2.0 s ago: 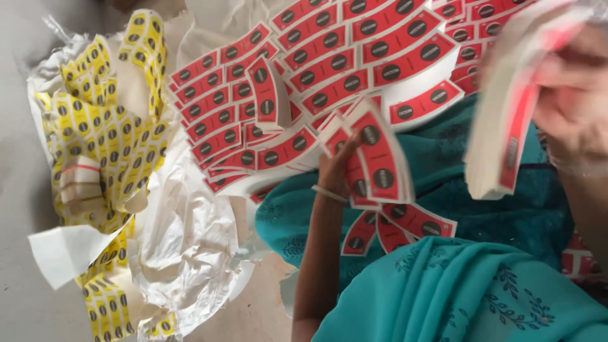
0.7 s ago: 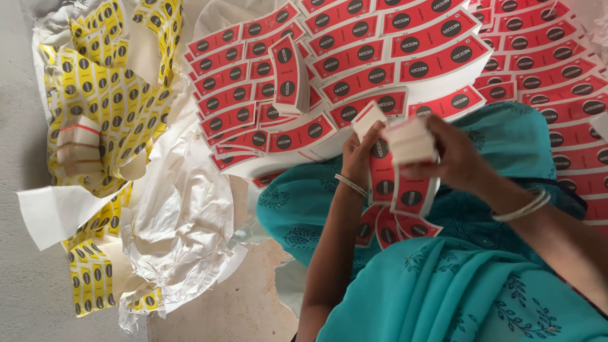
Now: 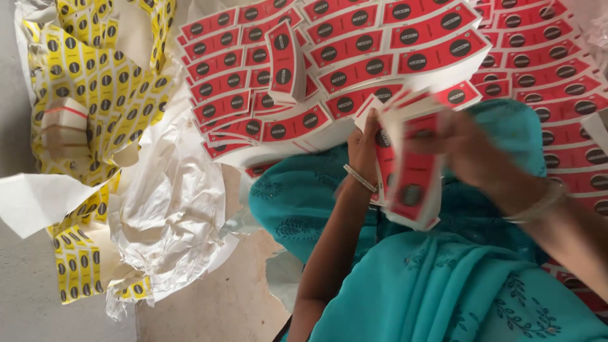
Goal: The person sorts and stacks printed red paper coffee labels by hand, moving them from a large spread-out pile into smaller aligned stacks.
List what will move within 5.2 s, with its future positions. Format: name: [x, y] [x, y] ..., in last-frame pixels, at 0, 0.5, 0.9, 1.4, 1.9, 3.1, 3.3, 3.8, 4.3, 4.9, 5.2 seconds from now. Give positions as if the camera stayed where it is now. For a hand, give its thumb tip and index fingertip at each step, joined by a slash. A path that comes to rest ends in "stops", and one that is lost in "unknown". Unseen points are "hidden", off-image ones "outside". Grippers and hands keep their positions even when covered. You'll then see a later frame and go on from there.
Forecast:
thick stack of red coffee labels: [404, 157] [371, 152] [306, 163] [284, 186] [281, 190] [301, 193] [311, 190] [336, 187] [350, 164] [366, 92] [379, 48]
few loose red coffee labels: [412, 216] [412, 216] [391, 174] [367, 178] [378, 180] outside outside [367, 39] [342, 95] hidden hidden
left hand: [369, 110]/[383, 112] [359, 143]/[361, 125] [261, 163]/[279, 131] [242, 188]/[261, 153] [241, 191]/[257, 156] [258, 188]/[281, 159] [266, 183]/[292, 153] [297, 174]/[326, 154] [321, 149]/[336, 139] [310, 115]/[317, 82] [313, 65]/[323, 46]
right hand: [413, 148]/[408, 123] [395, 131]/[381, 110] [392, 202]/[369, 163] [398, 173]/[360, 167] [407, 186]/[392, 165] [402, 25]/[401, 2] [407, 21]/[408, 1] [403, 37]/[399, 23] [376, 97]/[361, 68] [383, 134]/[363, 69] [410, 69]/[383, 6]

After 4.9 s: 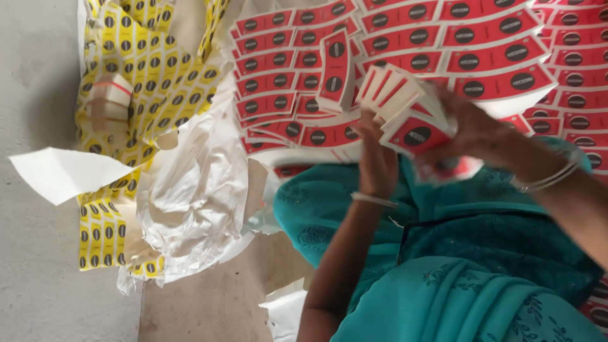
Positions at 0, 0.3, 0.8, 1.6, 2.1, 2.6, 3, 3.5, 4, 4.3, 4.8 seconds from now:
thick stack of red coffee labels: [413, 119] [432, 78] [443, 79] [461, 80] [444, 82] [448, 68] [450, 67] [442, 73] [431, 75] [435, 73] [418, 61]
left hand: [355, 129]/[365, 100] [366, 84]/[375, 67] [423, 91]/[394, 54] [434, 122]/[424, 51] [427, 113]/[419, 48] [436, 107]/[418, 49] [431, 109]/[423, 36] [439, 105]/[416, 27] [389, 78]/[379, 67] [428, 105]/[389, 38] [402, 32]/[381, 30]
right hand: [423, 162]/[414, 96] [457, 104]/[443, 41] [461, 118]/[448, 41] [524, 77]/[506, 21] [464, 111]/[457, 49] [472, 86]/[458, 31] [482, 89]/[467, 28] [453, 114]/[454, 58] [461, 104]/[458, 47] [459, 102]/[459, 48] [437, 65]/[425, 74]

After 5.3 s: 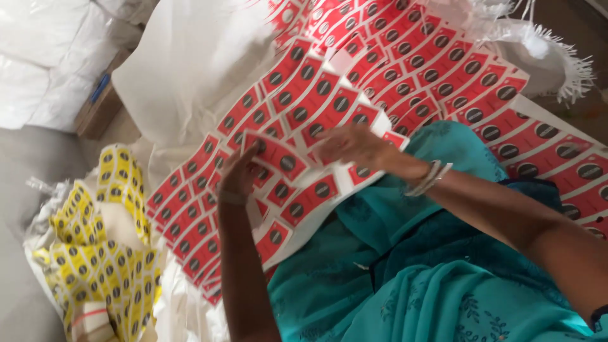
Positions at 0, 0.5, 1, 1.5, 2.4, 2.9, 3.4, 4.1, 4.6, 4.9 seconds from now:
thick stack of red coffee labels: [275, 160] [279, 175] stops
stack of red coffee labels with white backs: hidden hidden hidden hidden hidden [415, 75] [407, 106] [389, 174] [390, 255] [373, 224]
left hand: [252, 148]/[255, 143] [322, 102]/[289, 61] [320, 118]/[293, 61] [318, 123]/[291, 59] [450, 187]/[446, 154] [422, 157]/[416, 144] [413, 180]/[409, 168] [368, 143]/[344, 116] [370, 237]/[369, 202] [371, 205]/[348, 178]
right hand: [335, 151]/[324, 135] [369, 63]/[371, 59] [338, 47]/[343, 45] [406, 62]/[407, 57] [402, 109]/[404, 83] [418, 92]/[427, 78] [396, 101]/[400, 80] [399, 173]/[383, 167] [393, 244]/[381, 245] [388, 239]/[381, 241]

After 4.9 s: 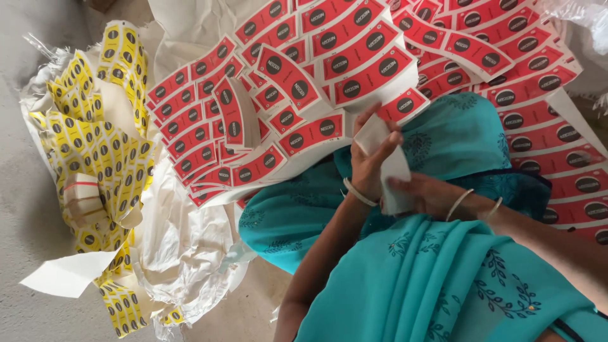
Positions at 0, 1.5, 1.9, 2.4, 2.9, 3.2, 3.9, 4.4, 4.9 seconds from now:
stack of red coffee labels with white backs: [387, 163] [441, 164] [442, 143] [419, 118] [329, 91] [304, 146] [335, 198] [349, 175] [377, 160]
small bunch of red coffee labels: [456, 46] [435, 58] [473, 54] [465, 114] [410, 161] [403, 140] hidden hidden hidden
left hand: [395, 140]/[377, 110] [455, 150]/[460, 138] [451, 119]/[459, 116] [398, 96]/[430, 70] [340, 86]/[312, 71] [285, 130]/[299, 114] [288, 171]/[333, 162] [301, 163]/[332, 139] [309, 171]/[280, 132]
right hand: [396, 182]/[384, 186] [454, 91]/[472, 57] [471, 67]/[479, 58] [485, 147]/[463, 121] [399, 150]/[391, 150] [401, 157]/[391, 138] [378, 192]/[355, 163] [365, 170]/[354, 157] [369, 162]/[364, 136]

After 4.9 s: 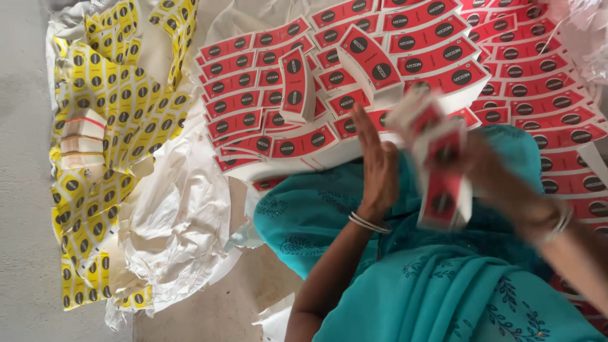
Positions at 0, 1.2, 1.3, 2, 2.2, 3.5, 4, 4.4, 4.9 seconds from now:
stack of red coffee labels with white backs: [435, 161] [420, 43] [427, 46] [443, 52] [435, 47] [428, 45] [433, 49] [435, 46] [439, 47]
loose red coffee label: hidden hidden hidden hidden hidden [477, 45] [487, 32] [501, 50] hidden
left hand: [388, 144]/[359, 106] [391, 88]/[378, 50] [420, 54]/[421, 1] [412, 75]/[425, 21] [408, 72]/[419, 26] [402, 54]/[412, 23] [404, 59]/[417, 25] [406, 59]/[417, 21] [411, 62]/[422, 21]
right hand: [427, 161]/[427, 137] [448, 50]/[442, 12] [443, 52]/[439, 14] [499, 19]/[524, 1] [440, 62]/[462, 15] [472, 52]/[469, 56] [477, 50]/[469, 30] [496, 57]/[504, 46] [476, 93]/[460, 73]

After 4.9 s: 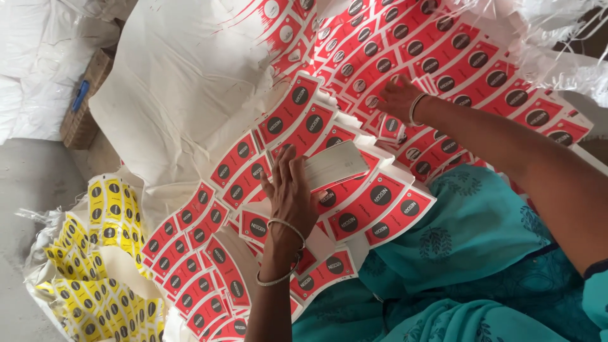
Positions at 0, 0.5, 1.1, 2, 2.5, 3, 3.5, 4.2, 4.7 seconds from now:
thin bunch of red coffee labels: [392, 119] [405, 128] [406, 126] [468, 87] hidden hidden hidden hidden hidden
right hand: [406, 119]/[380, 107] [407, 122]/[389, 118] [419, 131]/[401, 108] [479, 111]/[486, 88] [453, 149]/[435, 136] [466, 149]/[467, 140] [455, 158]/[442, 145] [464, 126]/[462, 111] [481, 124]/[482, 111]

